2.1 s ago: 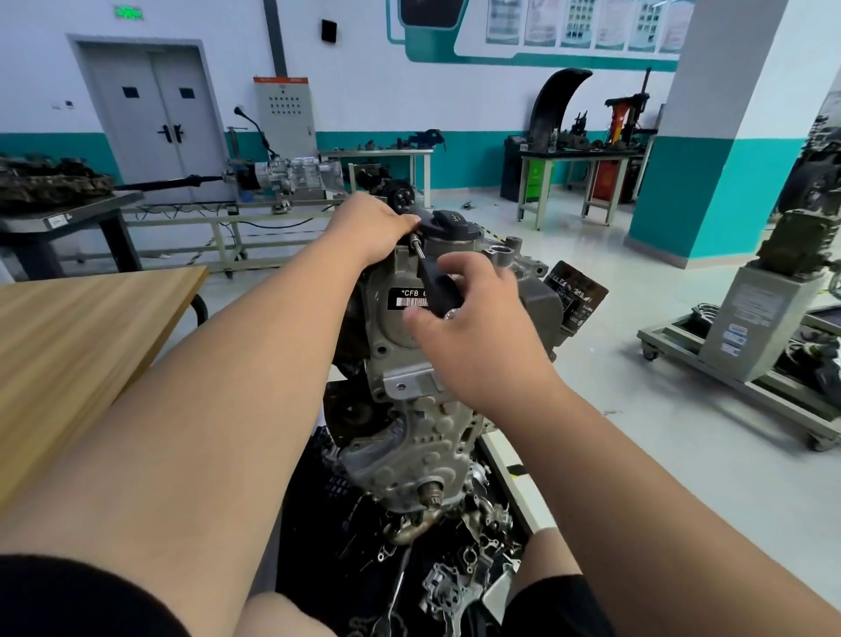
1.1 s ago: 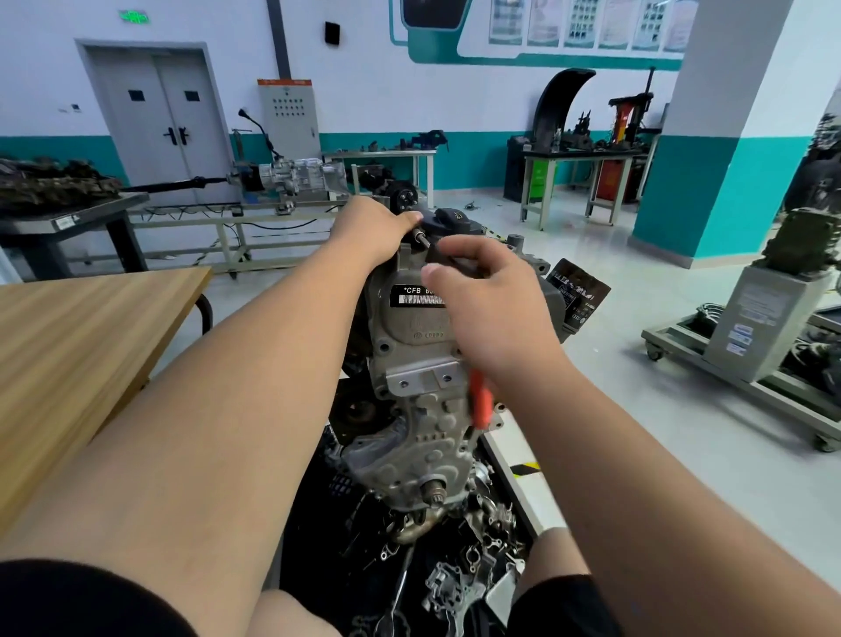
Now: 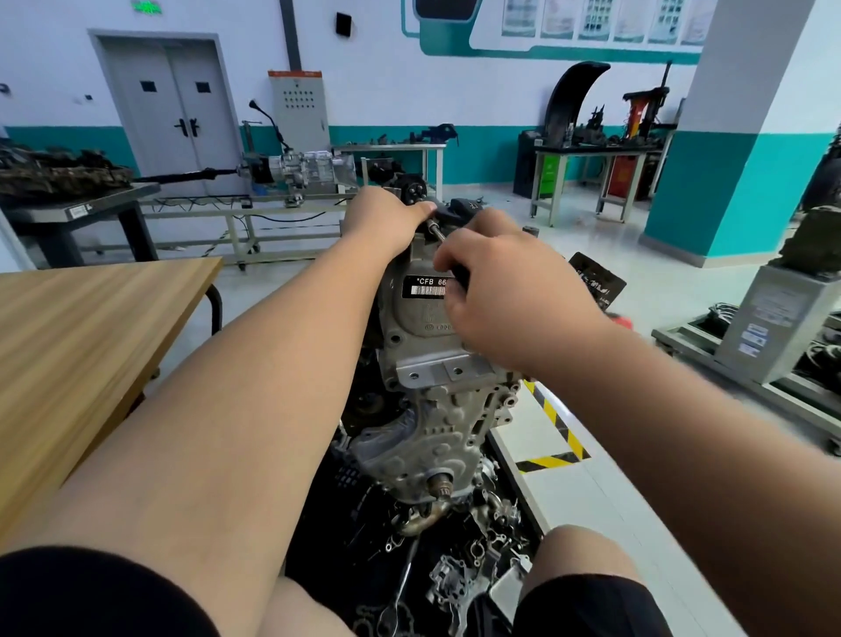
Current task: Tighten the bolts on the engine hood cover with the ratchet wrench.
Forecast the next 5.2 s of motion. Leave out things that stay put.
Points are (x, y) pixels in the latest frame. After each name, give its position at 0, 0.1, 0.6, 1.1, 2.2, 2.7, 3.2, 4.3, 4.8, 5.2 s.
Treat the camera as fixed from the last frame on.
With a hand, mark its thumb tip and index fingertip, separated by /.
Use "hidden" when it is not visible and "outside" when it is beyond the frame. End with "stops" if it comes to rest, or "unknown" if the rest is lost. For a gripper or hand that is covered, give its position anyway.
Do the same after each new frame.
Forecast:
red-handled ratchet wrench with black socket extension: (461, 272) (463, 263) (467, 258) (470, 276) (446, 422) (437, 425) (432, 418) (396, 326) (395, 337) (398, 334)
small metal bolts: hidden hidden hidden (357, 274) (369, 425) (345, 411) (347, 383) hidden hidden hidden
left hand: (430, 200)/(399, 221) (433, 199)/(404, 222) (395, 197)/(409, 219) (351, 273)/(354, 252) (372, 400)/(387, 398) (341, 371)/(359, 375) (346, 340)/(360, 351) (371, 264)/(374, 285) (372, 279)/(376, 295) (368, 254)/(382, 256)
right hand: (451, 276)/(435, 259) (451, 291)/(435, 268) (447, 263)/(425, 257) (450, 277)/(435, 258) (453, 429)/(449, 418) (450, 431)/(439, 412) (431, 429)/(419, 419) (386, 358)/(379, 342) (380, 349)/(378, 319) (388, 346)/(379, 317)

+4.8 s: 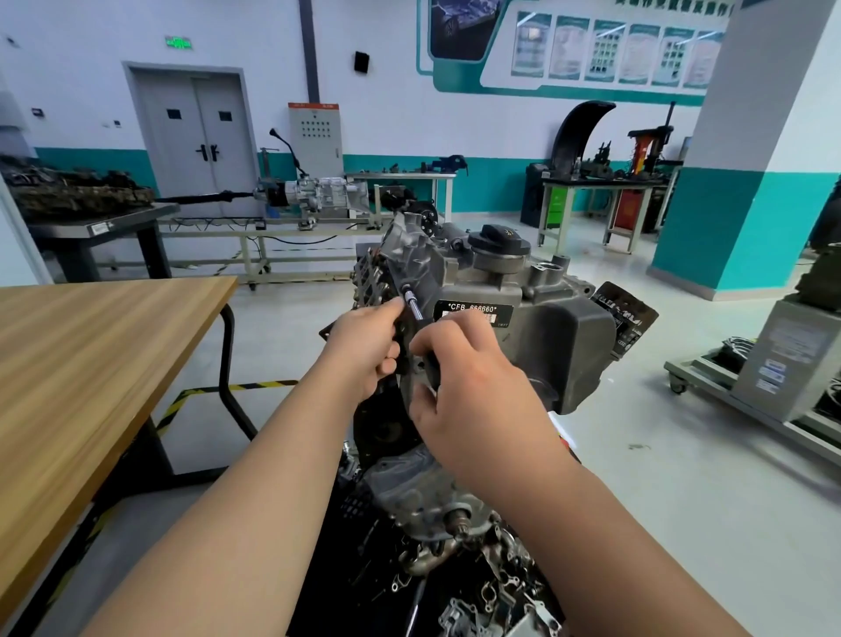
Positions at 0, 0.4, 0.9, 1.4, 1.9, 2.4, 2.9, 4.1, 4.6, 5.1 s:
red-handled ratchet wrench with black socket extension: (431, 364) (434, 361) (436, 370) (452, 380) (506, 390) (520, 405) (533, 408) (535, 416) (513, 410) (465, 384)
left hand: (399, 303)/(403, 319) (395, 277)/(409, 279) (406, 275)/(387, 301) (409, 287)/(404, 297) (414, 275)/(404, 290) (416, 285)/(409, 300) (415, 281)/(412, 301) (416, 279)/(398, 292) (396, 294)/(400, 305) (401, 288)/(404, 294)
right hand: (415, 376)/(414, 344) (424, 373)/(415, 342) (431, 401)/(421, 370) (447, 406)/(441, 375) (500, 419)/(496, 389) (507, 422)/(505, 399) (522, 424)/(520, 399) (518, 430)/(519, 408) (497, 421)/(493, 397) (451, 397)/(449, 380)

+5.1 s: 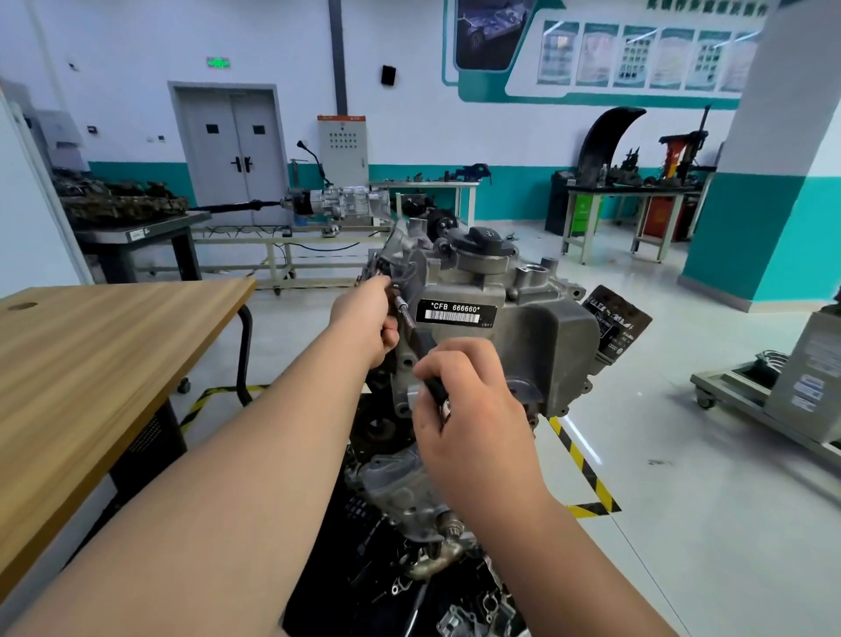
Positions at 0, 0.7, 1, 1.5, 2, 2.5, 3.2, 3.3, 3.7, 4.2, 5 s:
red-handled ratchet wrench with black socket extension: (432, 378) (406, 372) (415, 375) (402, 368) (426, 372) (441, 379) (472, 387) (474, 385) (497, 390) (421, 465) (379, 498)
small metal bolts: hidden hidden hidden hidden hidden hidden hidden hidden hidden (370, 449) (354, 472)
left hand: (392, 288)/(394, 294) (394, 293)/(391, 303) (393, 286)/(385, 297) (407, 281)/(395, 301) (406, 283)/(397, 300) (403, 280)/(398, 295) (400, 280)/(387, 292) (400, 279)/(388, 292) (376, 295)/(384, 303) (373, 387)/(383, 405) (350, 417)/(369, 426)
right hand: (420, 390)/(417, 374) (402, 391)/(395, 373) (400, 376)/(391, 366) (396, 403)/(368, 397) (412, 420)/(386, 411) (429, 424)/(397, 417) (464, 435)/(433, 426) (466, 435)/(433, 428) (487, 438)/(459, 431) (426, 503)/(404, 495) (384, 543)/(368, 539)

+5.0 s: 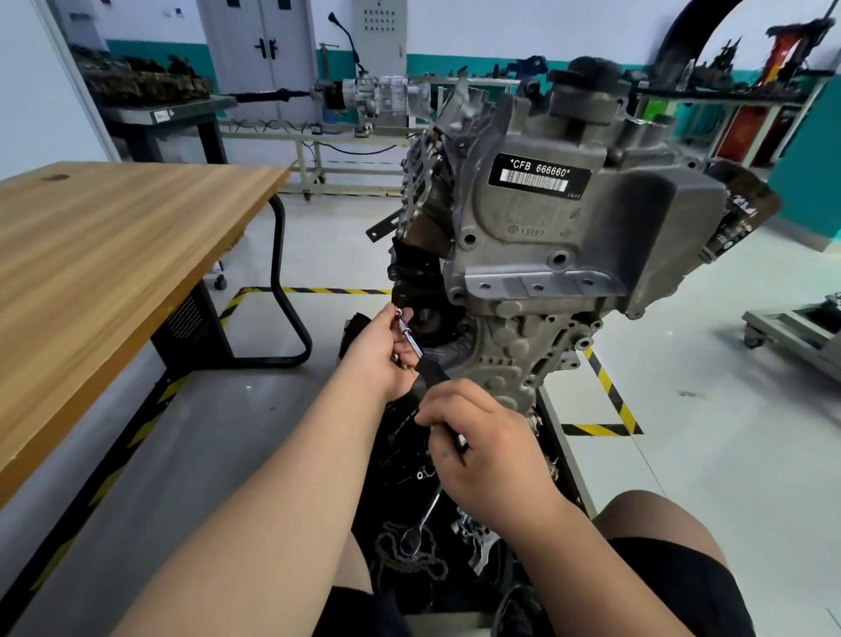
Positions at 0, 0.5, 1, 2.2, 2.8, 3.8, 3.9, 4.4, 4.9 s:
red-handled ratchet wrench with black socket extension: (434, 377) (426, 394) (422, 420) (450, 428) (455, 427) (433, 444) (434, 441) (433, 430) (424, 457)
small metal bolts: (397, 359) (389, 376) (385, 408) (404, 412) (401, 416) hidden hidden hidden hidden
left hand: (394, 304)/(415, 313) (396, 323)/(407, 336) (390, 359)/(404, 370) (412, 360)/(421, 379) (413, 364)/(413, 380) (416, 360)/(419, 379) (417, 360)/(420, 377) (417, 365)/(426, 371) (426, 397)/(439, 424)
right hand: (438, 420)/(419, 415) (430, 439)/(413, 436) (429, 471)/(411, 472) (455, 481)/(437, 478) (461, 474)/(443, 473) (438, 495)/(423, 497) (436, 494)/(423, 494) (427, 472)/(413, 472) (414, 465)/(420, 430)

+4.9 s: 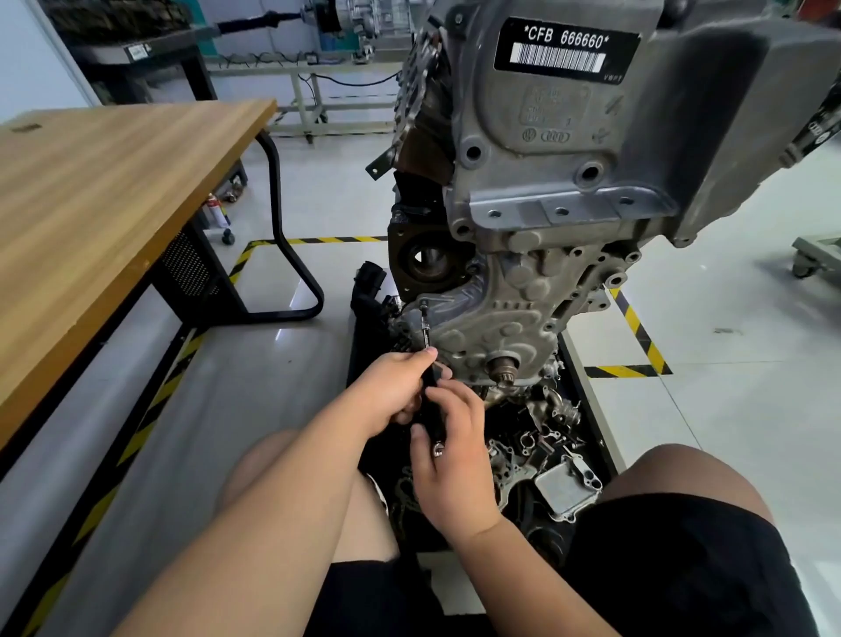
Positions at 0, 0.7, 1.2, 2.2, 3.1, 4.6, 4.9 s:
red-handled ratchet wrench with black socket extension: (432, 414) (429, 427) (430, 428) (446, 432) (450, 401) (450, 427) (445, 412)
left hand: (433, 348)/(448, 377) (430, 347)/(443, 381) (435, 375)/(441, 401) (446, 369)/(433, 402) (439, 368)/(434, 401) (450, 376)/(439, 412) (457, 379)/(439, 410)
right hand: (420, 423)/(426, 386) (402, 442)/(418, 428) (412, 437)/(403, 440) (422, 426)/(439, 401) (425, 401)/(431, 403) (465, 415)/(430, 421) (438, 408)/(459, 386)

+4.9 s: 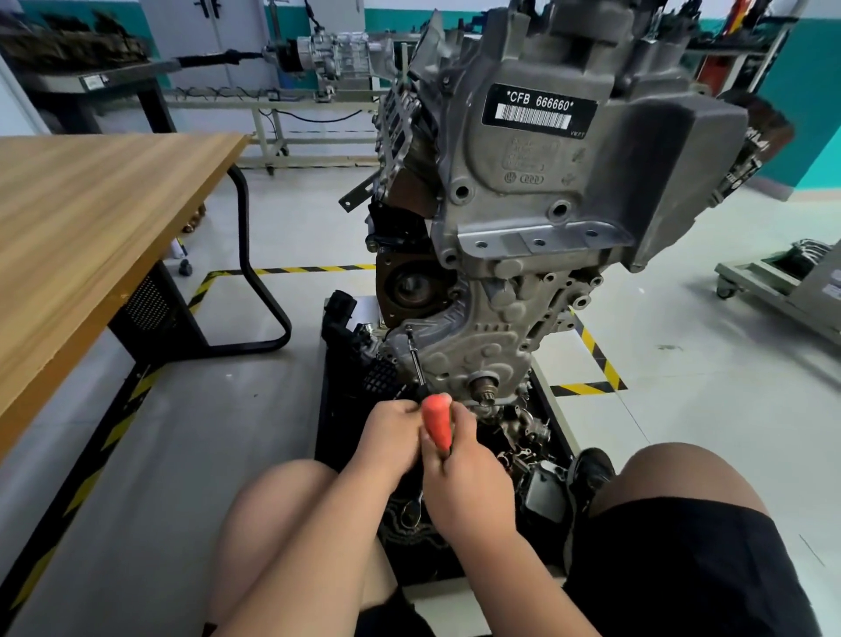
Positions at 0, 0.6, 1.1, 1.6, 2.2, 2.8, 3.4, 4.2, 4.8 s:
red-handled ratchet wrench with black socket extension: (438, 431) (435, 448) (453, 443) (440, 451) (442, 448) (431, 446) (441, 455) (444, 459) (431, 449)
left hand: (447, 399)/(432, 430) (433, 402)/(430, 436) (437, 405)/(420, 444) (436, 401)/(431, 439) (432, 396)/(418, 442) (436, 399)/(411, 434) (428, 394)/(424, 436) (429, 408)/(405, 446) (438, 406)/(424, 447)
right hand: (432, 427)/(450, 406) (444, 436)/(417, 445) (432, 429)/(452, 402) (450, 426)/(415, 444) (420, 444)/(427, 430) (442, 445)/(427, 463) (428, 443)/(427, 436) (431, 449)/(436, 433) (441, 451)/(429, 477)

